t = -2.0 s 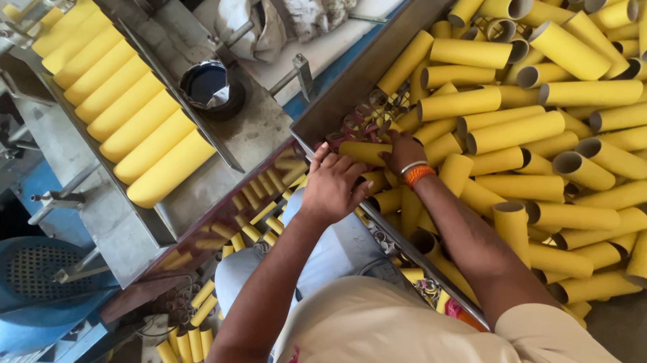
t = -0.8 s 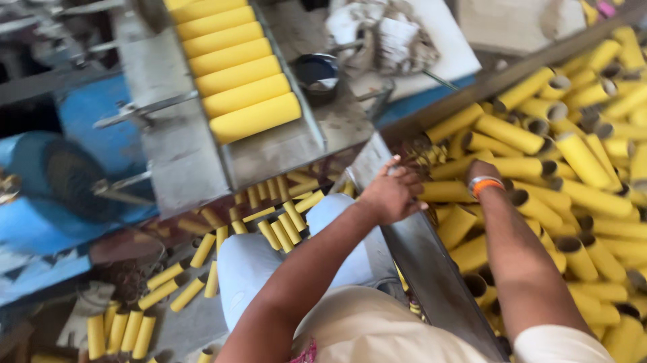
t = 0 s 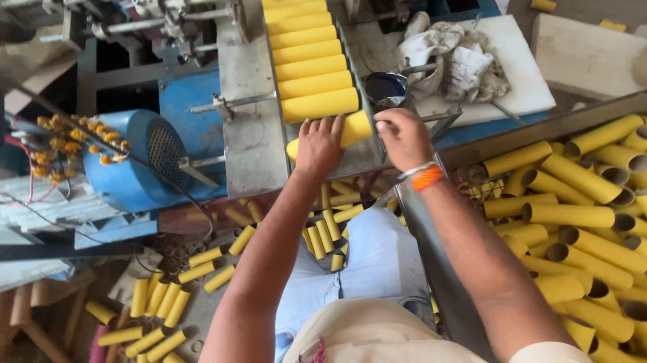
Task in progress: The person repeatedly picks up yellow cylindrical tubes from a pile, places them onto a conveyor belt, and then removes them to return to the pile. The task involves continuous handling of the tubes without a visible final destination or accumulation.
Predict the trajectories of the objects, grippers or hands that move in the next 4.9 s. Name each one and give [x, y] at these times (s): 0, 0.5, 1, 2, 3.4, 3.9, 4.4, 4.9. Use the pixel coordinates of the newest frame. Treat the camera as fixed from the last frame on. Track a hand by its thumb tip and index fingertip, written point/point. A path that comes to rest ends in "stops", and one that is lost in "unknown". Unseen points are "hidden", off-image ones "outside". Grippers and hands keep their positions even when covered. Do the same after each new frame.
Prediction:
yellow cardboard tube: [330, 135] [295, 57] stops
pair of yellow cardboard tubes: hidden [474, 208] [458, 233] [478, 205] [305, 93] stops
pair of yellow cardboard tubes: hidden hidden hidden hidden hidden [454, 269] [489, 240] [558, 182]
left hand: [341, 146]/[341, 112] [422, 183]/[430, 160] [477, 204]/[486, 194] [426, 214]/[430, 201] [376, 174]/[398, 147] [467, 231]/[471, 222] [462, 233]/[465, 225] [476, 226]/[471, 158]
right hand: [383, 123]/[382, 115] [502, 228]/[507, 216] [417, 206]/[413, 189] [489, 199]/[488, 186] [524, 221]/[525, 210] [459, 231]/[452, 220] [435, 221]/[439, 216] [578, 168]/[580, 145]

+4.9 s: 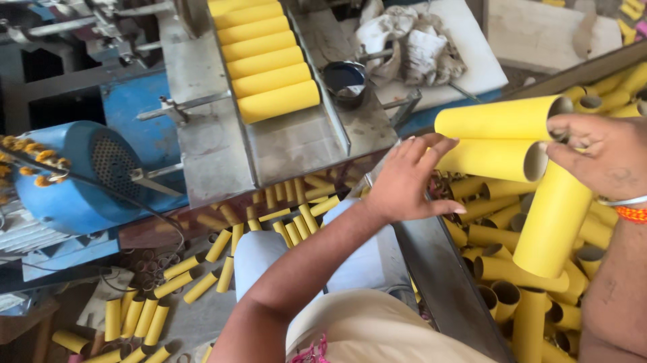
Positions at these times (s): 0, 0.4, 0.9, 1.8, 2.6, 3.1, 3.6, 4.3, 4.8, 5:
yellow cardboard tube: [487, 159] [369, 122] [282, 104] [283, 88] stops
pair of yellow cardboard tubes: [528, 161] [459, 111] [341, 125] [271, 142] [284, 121] [284, 121] hidden hidden hidden hidden
pair of yellow cardboard tubes: hidden hidden hidden hidden [428, 242] [452, 233] [367, 107] [297, 102] stops
left hand: [456, 210]/[447, 144] [352, 147]/[342, 107] [268, 103]/[269, 87] [358, 159]/[351, 131] [452, 206]/[457, 197] [447, 201]/[450, 190] [361, 171]/[338, 120] [328, 165]/[323, 128] [450, 227]/[452, 199] [446, 225]/[444, 201]
right hand: [545, 147]/[546, 125] [501, 80]/[508, 63] [374, 93]/[373, 78] [498, 157]/[504, 150] [427, 211]/[425, 207] [448, 203]/[439, 197] [398, 102]/[398, 84] [472, 146]/[480, 123] [465, 219]/[483, 203] [486, 201]/[503, 187]

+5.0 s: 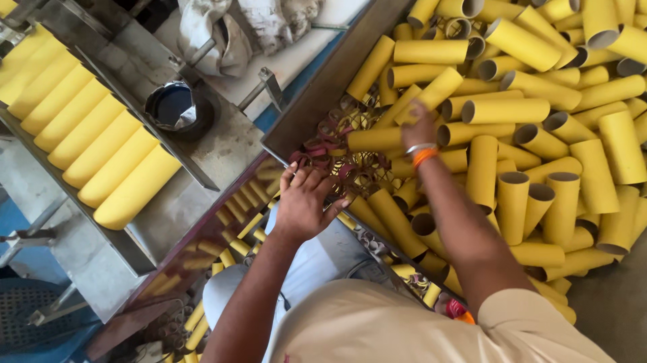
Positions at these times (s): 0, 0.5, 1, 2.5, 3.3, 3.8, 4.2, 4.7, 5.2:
pair of yellow cardboard tubes: [384, 135] [388, 141] [279, 125] [114, 191] stops
pair of yellow cardboard tubes: hidden hidden hidden [394, 160] [405, 152] [257, 141] [140, 214] stops
left hand: [347, 205]/[336, 180] [343, 202]/[335, 176] [299, 217]/[256, 187] [354, 205]/[342, 187] outside outside [187, 232]/[140, 209] [198, 222]/[161, 197] [350, 215]/[340, 189]
right hand: [406, 126]/[413, 103] [407, 111]/[406, 98] [347, 67]/[349, 38] [400, 158]/[404, 137] [427, 129]/[427, 117] [301, 93]/[297, 66] [160, 163]/[152, 153] [338, 130]/[335, 109] [382, 188]/[379, 185]

